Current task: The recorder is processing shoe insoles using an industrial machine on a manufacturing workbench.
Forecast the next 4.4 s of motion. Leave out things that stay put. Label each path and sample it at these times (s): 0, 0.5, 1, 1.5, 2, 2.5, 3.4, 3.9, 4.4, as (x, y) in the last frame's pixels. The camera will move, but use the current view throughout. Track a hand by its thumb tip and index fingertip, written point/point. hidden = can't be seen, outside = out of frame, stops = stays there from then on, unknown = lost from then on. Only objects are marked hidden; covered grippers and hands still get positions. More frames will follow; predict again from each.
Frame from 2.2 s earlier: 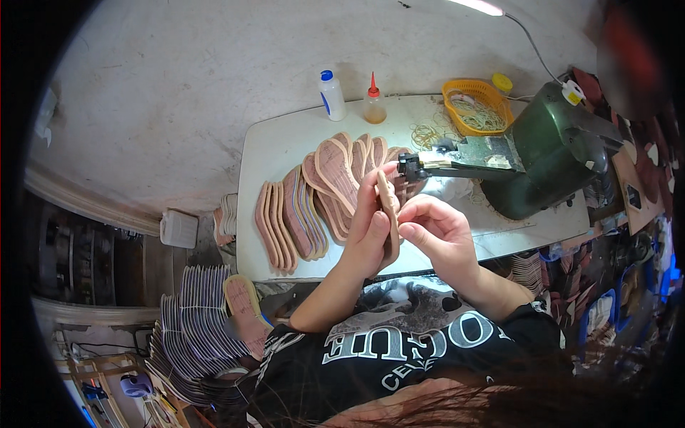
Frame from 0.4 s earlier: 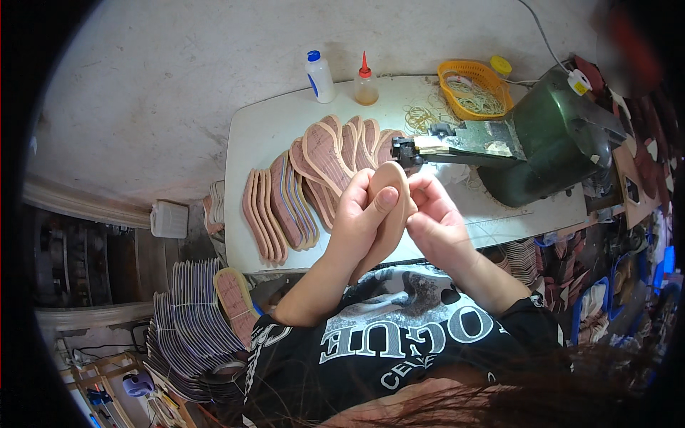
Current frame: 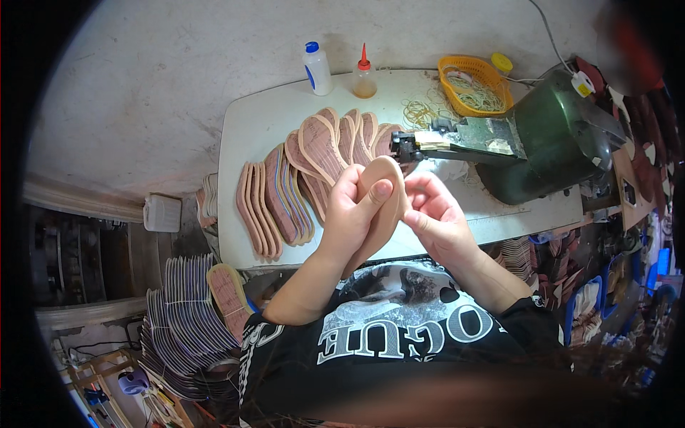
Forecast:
pink insole with tan edging: (379, 216) (374, 212) (376, 213) (367, 209) (366, 213) (369, 192) (404, 132) (398, 107) (358, 122)
left hand: (384, 181)/(380, 183) (376, 168)/(379, 177) (379, 171)/(379, 177) (367, 174)/(367, 178) (357, 177)/(367, 179) (389, 233)/(408, 225) (407, 112)/(403, 114) (395, 88)/(392, 91) (339, 99)/(341, 98)
right hand: (407, 218)/(403, 182) (395, 216)/(402, 166) (388, 226)/(399, 166) (395, 216)/(389, 174) (387, 221)/(382, 179) (420, 237)/(398, 253) (420, 185)/(400, 205) (432, 148)/(413, 169) (427, 178)/(418, 175)

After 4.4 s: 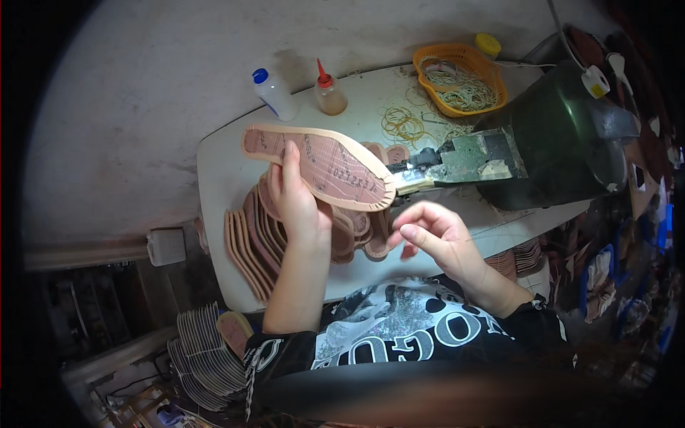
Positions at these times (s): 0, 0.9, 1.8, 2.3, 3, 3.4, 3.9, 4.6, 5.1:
pink insole with tan edging: (321, 166) (377, 247) (385, 276) (378, 268) (353, 203) (363, 170) (351, 179) (326, 192) (302, 196)
left hand: (292, 146)/(296, 139) (384, 306)/(388, 237) (403, 315)/(396, 274) (395, 306)/(387, 269) (335, 206)/(327, 210) (380, 149)/(362, 146) (361, 152)/(342, 162) (239, 239)/(228, 234) (300, 249)/(266, 237)
right hand: (405, 231)/(396, 224) (398, 282)/(388, 253) (416, 312)/(398, 271) (408, 302)/(390, 269) (420, 221)/(419, 218) (400, 211)/(376, 218) (410, 187)/(383, 208) (330, 255)/(325, 198) (319, 257)/(301, 224)

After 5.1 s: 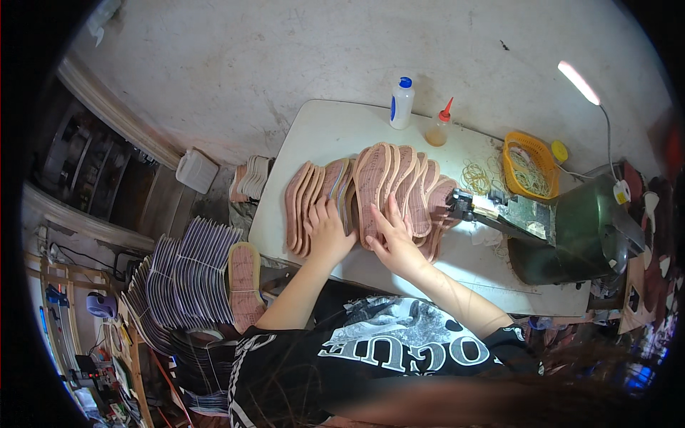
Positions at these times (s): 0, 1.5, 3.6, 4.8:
pink insole with yellow edging: hidden (311, 183) (465, 212) (464, 185)
stack of yellow-edged insoles: (336, 197) hidden (350, 204) (350, 204)
left hand: (353, 230)/(332, 202) (327, 203)/(286, 179) (469, 172)/(467, 170) (470, 201)/(467, 186)
right hand: (373, 241)/(376, 205) (419, 278)/(413, 265) (484, 237)/(469, 240) (475, 216)/(454, 215)

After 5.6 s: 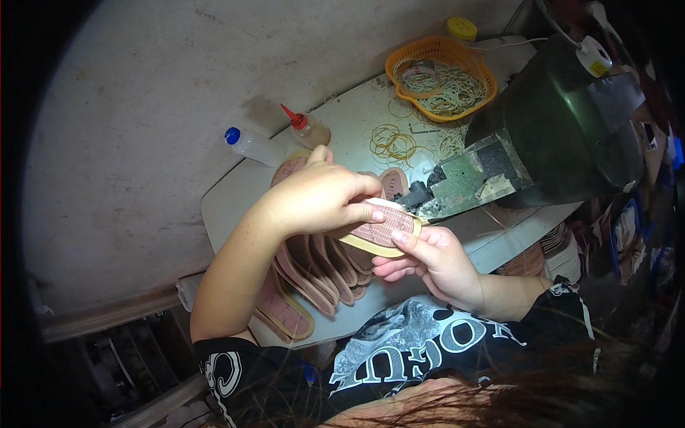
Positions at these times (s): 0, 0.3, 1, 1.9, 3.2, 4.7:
pink insole with yellow edging: (348, 209) (337, 219) (355, 266) (416, 260) (372, 215) (400, 255)
left hand: (382, 222)/(362, 210) (382, 221)/(360, 207) (384, 218)/(368, 233) (389, 211)/(360, 246) (378, 191)/(359, 153) (392, 228)/(383, 249)
right hand: (400, 234)/(379, 239) (402, 227)/(380, 237) (403, 220)/(385, 231) (433, 299)/(419, 289) (392, 250)/(377, 255) (405, 255)/(393, 244)

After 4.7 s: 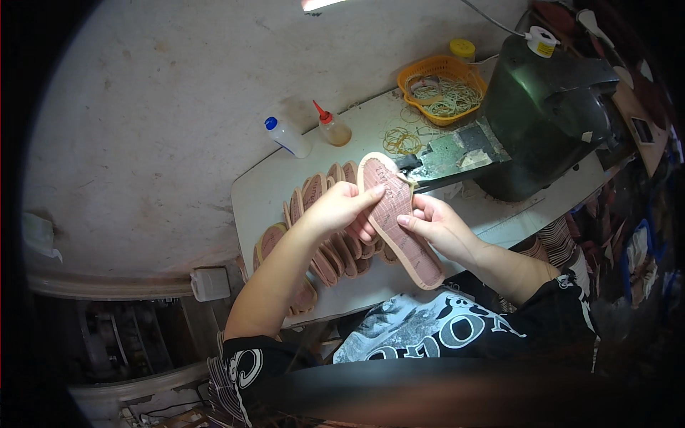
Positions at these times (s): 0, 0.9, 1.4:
pink insole with yellow edging: (397, 219) (354, 209) (319, 225)
left hand: (389, 191)/(383, 215) (302, 180)/(315, 191) (288, 270)/(264, 274)
right hand: (400, 218)/(392, 212) (387, 232)/(381, 246) (369, 278)/(363, 254)

